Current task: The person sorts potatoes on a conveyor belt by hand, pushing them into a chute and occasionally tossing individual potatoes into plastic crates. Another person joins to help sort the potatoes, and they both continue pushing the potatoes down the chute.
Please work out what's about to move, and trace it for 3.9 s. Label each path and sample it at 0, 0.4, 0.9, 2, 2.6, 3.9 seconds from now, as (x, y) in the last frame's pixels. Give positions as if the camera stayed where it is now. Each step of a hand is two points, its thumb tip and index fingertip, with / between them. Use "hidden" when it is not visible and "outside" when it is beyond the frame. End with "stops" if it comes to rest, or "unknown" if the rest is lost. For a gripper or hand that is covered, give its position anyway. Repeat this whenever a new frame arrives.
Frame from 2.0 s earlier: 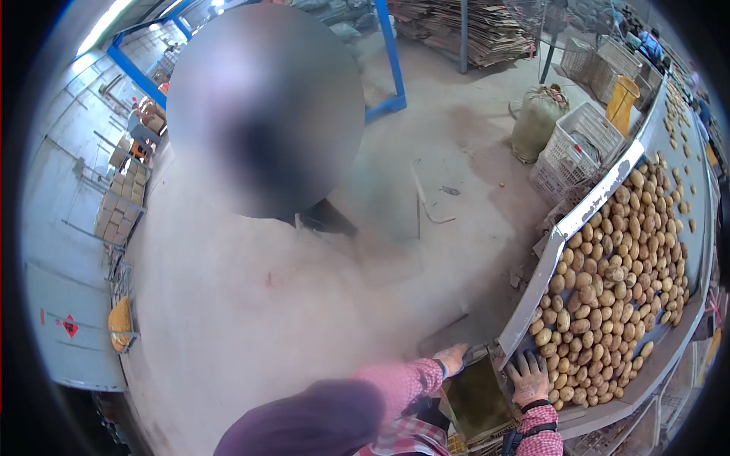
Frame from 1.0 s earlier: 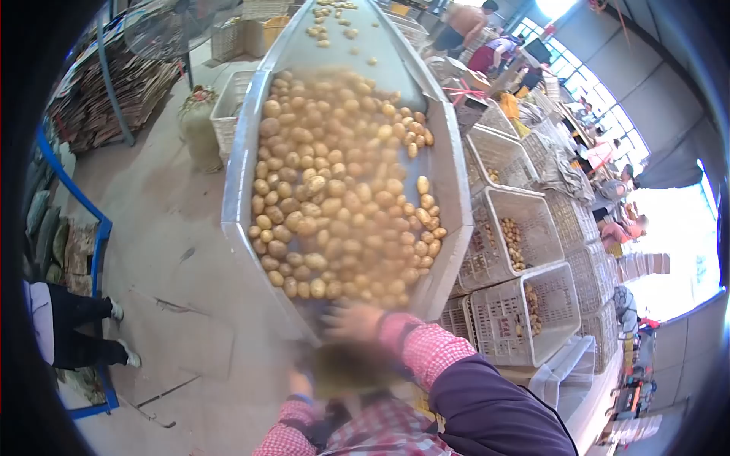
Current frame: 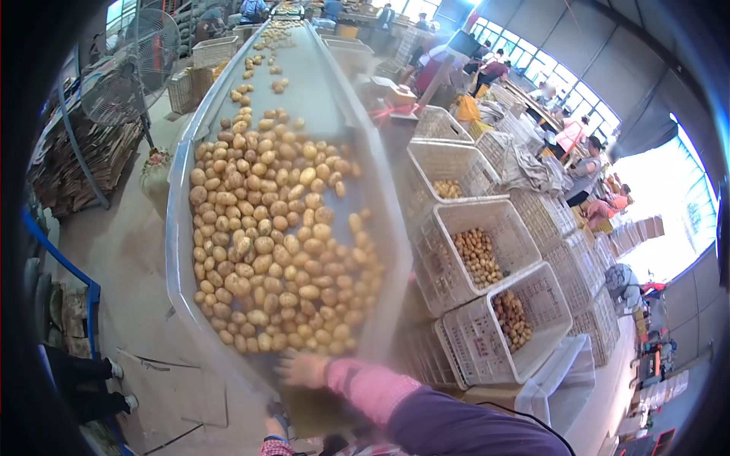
left hand: (274, 401)/(276, 402) (287, 412)/(277, 400) (323, 401)/(334, 383) (298, 392)/(318, 384) (294, 396)/(315, 383) (301, 379)/(303, 361)
right hand: (297, 381)/(285, 379) (294, 380)/(282, 380) (318, 354)/(301, 342) (362, 383)/(362, 382) (364, 344)/(355, 324) (264, 273)/(255, 264)

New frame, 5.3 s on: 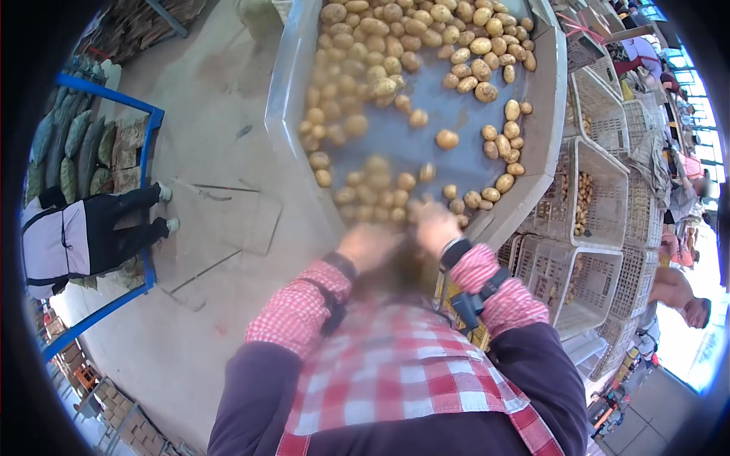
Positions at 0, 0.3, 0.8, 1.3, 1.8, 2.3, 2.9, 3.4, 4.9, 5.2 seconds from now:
handful of potatoes: hidden hidden hidden hidden (464, 160) (618, 395) hidden hidden hidden hidden
yellow potato: hidden hidden hidden hidden hidden hidden hidden hidden (421, 126) outside
left hand: (391, 250)/(397, 238) (387, 249)/(395, 238) (387, 250)/(394, 242) (387, 250)/(395, 239) (386, 251)/(396, 237) (388, 246)/(396, 236) (384, 241)/(402, 228) (398, 249)/(412, 222) (401, 239)/(409, 224) (399, 241)/(406, 227)
right hand: (422, 222)/(413, 209) (458, 161)/(465, 150) (454, 130)/(449, 115) (477, 73)/(475, 55) (454, 169)/(458, 150) (620, 388)/(628, 393) (461, 204)/(458, 176) (459, 204)/(459, 178) (416, 128)/(422, 108) outside

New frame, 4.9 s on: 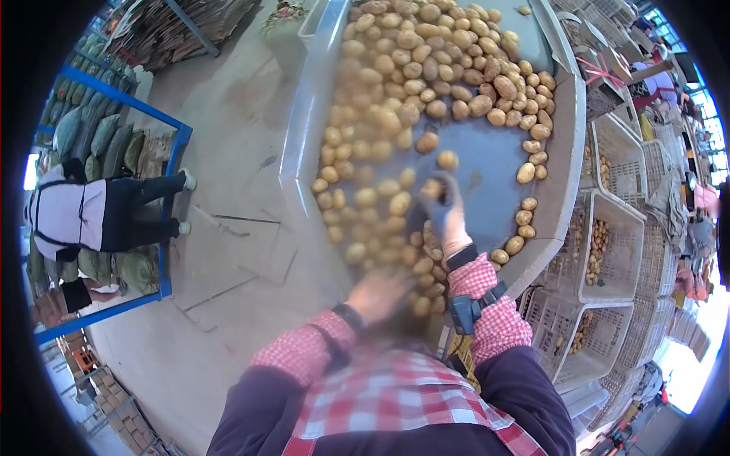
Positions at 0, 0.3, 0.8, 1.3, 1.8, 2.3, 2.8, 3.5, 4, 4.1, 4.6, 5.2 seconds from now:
yellow potato: (432, 189) (391, 49) (430, 142) (457, 229) (502, 278) (535, 317) (557, 347) hidden hidden hidden hidden hidden
brown potato: hidden hidden hidden hidden hidden hidden hidden hidden (442, 244) (457, 201) (418, 167) hidden
left hand: (405, 297)/(414, 284) (402, 300)/(411, 287) (399, 297)/(409, 281) (400, 299)/(410, 284) (397, 321)/(395, 315) (405, 316)/(406, 304) (400, 319)/(407, 306) (406, 313)/(418, 284) (396, 304)/(409, 286) (398, 308)/(413, 294) (402, 302)/(410, 287) (393, 292)/(394, 283)
right hand: (427, 192)/(435, 170) (376, 51)/(381, 40) (377, 141)/(367, 128) (449, 238)/(460, 214) (366, 264)/(365, 249) (365, 230)/(352, 211) (560, 352)/(556, 339) (512, 225)/(505, 203) (450, 230)/(443, 231) (457, 172)/(449, 181) (400, 189)/(387, 177) (408, 253)/(413, 231)

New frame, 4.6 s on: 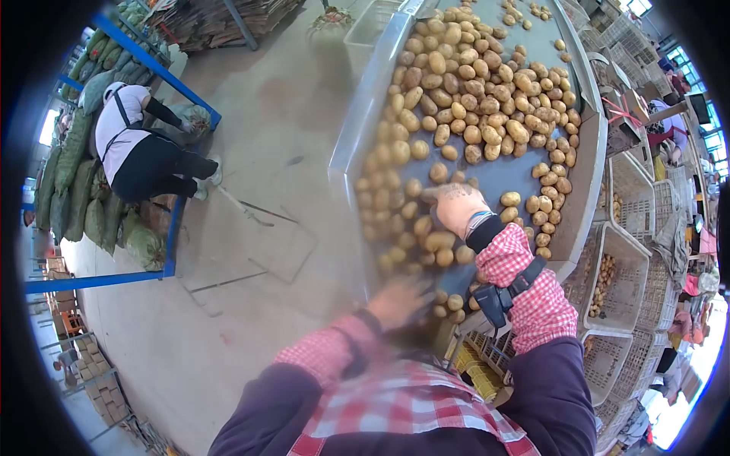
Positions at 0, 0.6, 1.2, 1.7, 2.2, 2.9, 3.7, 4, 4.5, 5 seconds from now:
left hand: (425, 306)/(435, 293) (416, 297)/(417, 288) (425, 253)/(422, 228) (423, 290)/(429, 262) (427, 310)/(438, 292) (426, 308)/(432, 295) (425, 314)/(433, 299) (416, 317)/(422, 299) (431, 281)/(436, 253) (416, 294)/(413, 276)
right hand: (440, 198)/(429, 186) (439, 259)/(445, 239) (588, 391)/(601, 391) (464, 265)/(468, 240) (487, 177)/(487, 166) (483, 202)/(477, 192) (594, 390)/(601, 381) (554, 224)/(571, 203) (502, 268)/(522, 239) (435, 313)/(439, 284)

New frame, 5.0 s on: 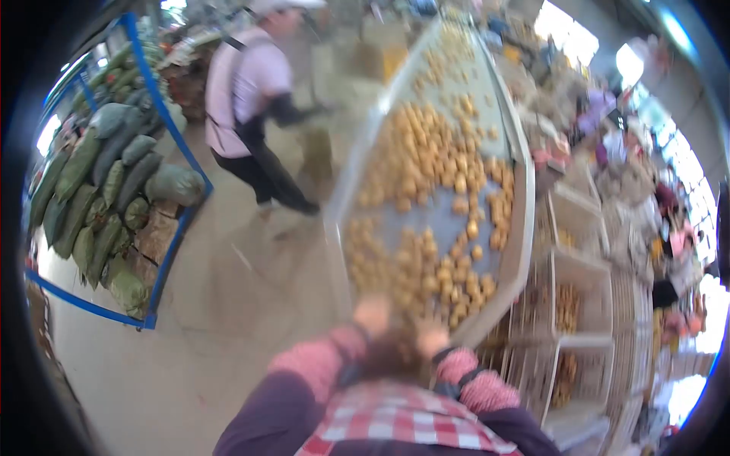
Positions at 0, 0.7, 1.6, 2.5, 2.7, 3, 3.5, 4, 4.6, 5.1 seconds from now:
left hand: (395, 317)/(391, 305) (398, 332)/(408, 318) (392, 317)/(403, 310) (401, 320)/(408, 313) (398, 323)/(407, 312) stops
right hand: (412, 335)/(413, 312) (426, 294)/(424, 276) (367, 232)/(365, 218) (256, 148)/(249, 122) (346, 232)/(345, 215) (384, 220)/(378, 207) (403, 245)/(407, 235) (382, 183)/(378, 168) (467, 209)/(470, 207) (440, 244)/(444, 240)

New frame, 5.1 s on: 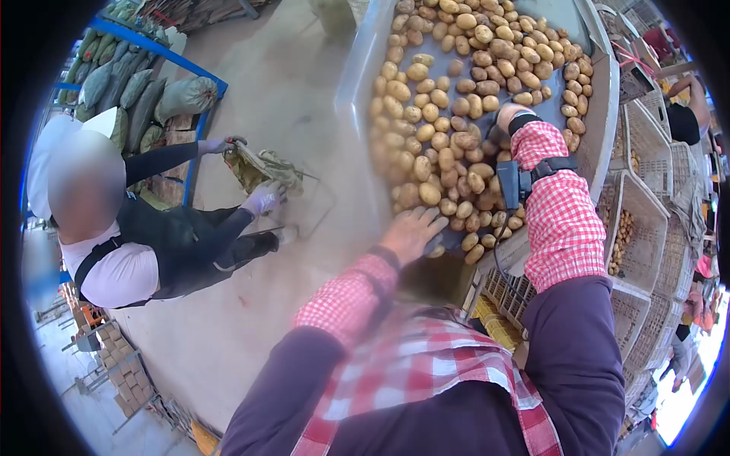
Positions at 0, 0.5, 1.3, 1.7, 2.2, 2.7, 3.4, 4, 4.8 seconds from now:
oblong potato: hidden hidden (508, 175) (606, 340) hidden hidden hidden hidden hidden
blemished potato: hidden hidden hidden hidden hidden hidden hidden (511, 142) (596, 301)
left hand: (436, 237)/(443, 220) (434, 237)/(439, 225) (434, 245)/(443, 232) (435, 244)/(443, 233) (440, 223)/(449, 201) (439, 240)/(449, 211) (425, 242)/(430, 235) (428, 239)/(427, 239) (437, 250)/(442, 241)
right hand: (496, 128)/(500, 123) (480, 190)/(480, 182) (491, 193)/(494, 186) (603, 350)/(604, 337) (598, 397)/(606, 396) (500, 196)/(515, 173) (506, 80)/(497, 66) (510, 143)/(510, 132) (613, 312)/(610, 291)

